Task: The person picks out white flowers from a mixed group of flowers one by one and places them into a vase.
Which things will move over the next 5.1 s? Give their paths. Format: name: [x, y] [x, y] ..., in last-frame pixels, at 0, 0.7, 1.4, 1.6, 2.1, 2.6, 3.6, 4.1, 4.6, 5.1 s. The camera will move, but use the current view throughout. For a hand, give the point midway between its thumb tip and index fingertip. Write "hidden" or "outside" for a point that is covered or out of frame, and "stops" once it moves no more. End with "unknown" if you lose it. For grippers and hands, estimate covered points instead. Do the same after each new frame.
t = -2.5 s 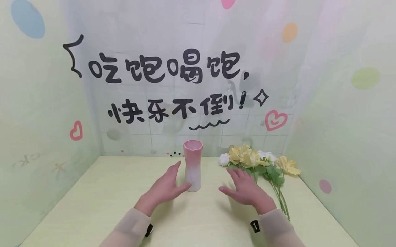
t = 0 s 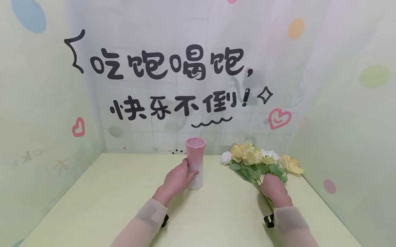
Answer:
white rose with leafy stem: [241, 171] [241, 171] [241, 171] [241, 171] [241, 171] [247, 170] [238, 146] [243, 139] [245, 119] [262, 101]
bunch of two yellow flowers: [254, 165] [242, 153] [223, 176] stops
right hand: [258, 186] [243, 177] [232, 185] [247, 183] [256, 189] [255, 186] [241, 162] [237, 158] [234, 138] [230, 117]

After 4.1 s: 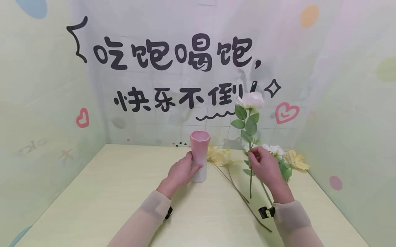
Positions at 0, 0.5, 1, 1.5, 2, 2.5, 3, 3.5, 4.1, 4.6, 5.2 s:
white rose with leafy stem: [251, 134] [253, 113] [272, 94] [237, 96] [203, 120] [196, 115] stops
right hand: [243, 153] [240, 132] [237, 111] [215, 117] [200, 131] [208, 135] [219, 148] [231, 161] [242, 162] [251, 172] [257, 178]

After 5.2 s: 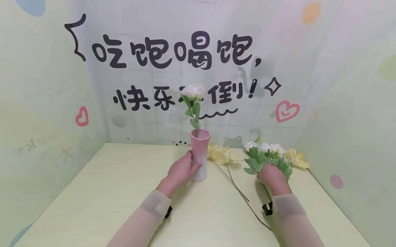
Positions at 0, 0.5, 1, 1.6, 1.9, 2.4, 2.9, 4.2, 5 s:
white rose with leafy stem: [259, 163] [260, 163] [259, 163] [253, 163] [253, 163] [252, 158] [252, 147] [255, 133] [254, 131]
right hand: [257, 177] [257, 176] [257, 178] [253, 177] [253, 177] [253, 174] [250, 163] [249, 150] [248, 148]

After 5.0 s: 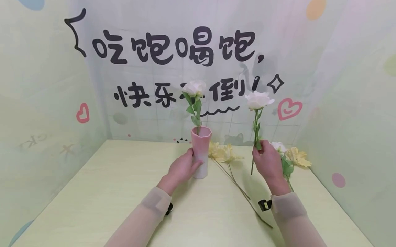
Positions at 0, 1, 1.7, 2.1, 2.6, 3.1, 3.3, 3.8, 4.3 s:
white rose with leafy stem: [257, 129] [265, 128] [271, 122] [275, 108] [267, 90] [240, 94] [232, 97] [221, 103] [212, 117]
right hand: [250, 146] [251, 142] [251, 137] [251, 122] [237, 108] [218, 114] [214, 116] [207, 123] [202, 128]

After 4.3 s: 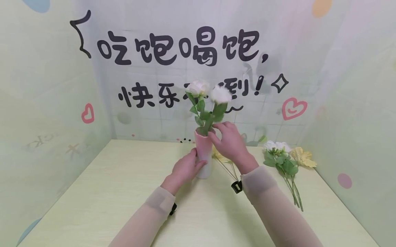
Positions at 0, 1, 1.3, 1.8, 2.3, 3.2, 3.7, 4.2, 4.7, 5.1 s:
white rose with leafy stem: [281, 163] [281, 163] [281, 163] [281, 163] [281, 163] [280, 162] [277, 164] [278, 164] [275, 164] [271, 167]
right hand: [206, 129] [217, 144] [222, 151] [229, 158] [243, 156] [275, 173] [275, 176] [274, 176] [271, 174] [269, 175]

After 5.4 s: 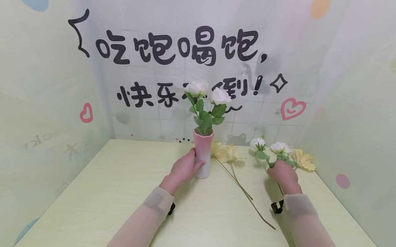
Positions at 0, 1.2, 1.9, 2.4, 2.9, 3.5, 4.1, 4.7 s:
white rose with leafy stem: [268, 163] [265, 142] [265, 137] [263, 134] [260, 130] [264, 114] [267, 103] [242, 101]
right hand: [266, 172] [260, 153] [259, 149] [257, 147] [254, 144] [251, 126] [243, 114] [221, 112]

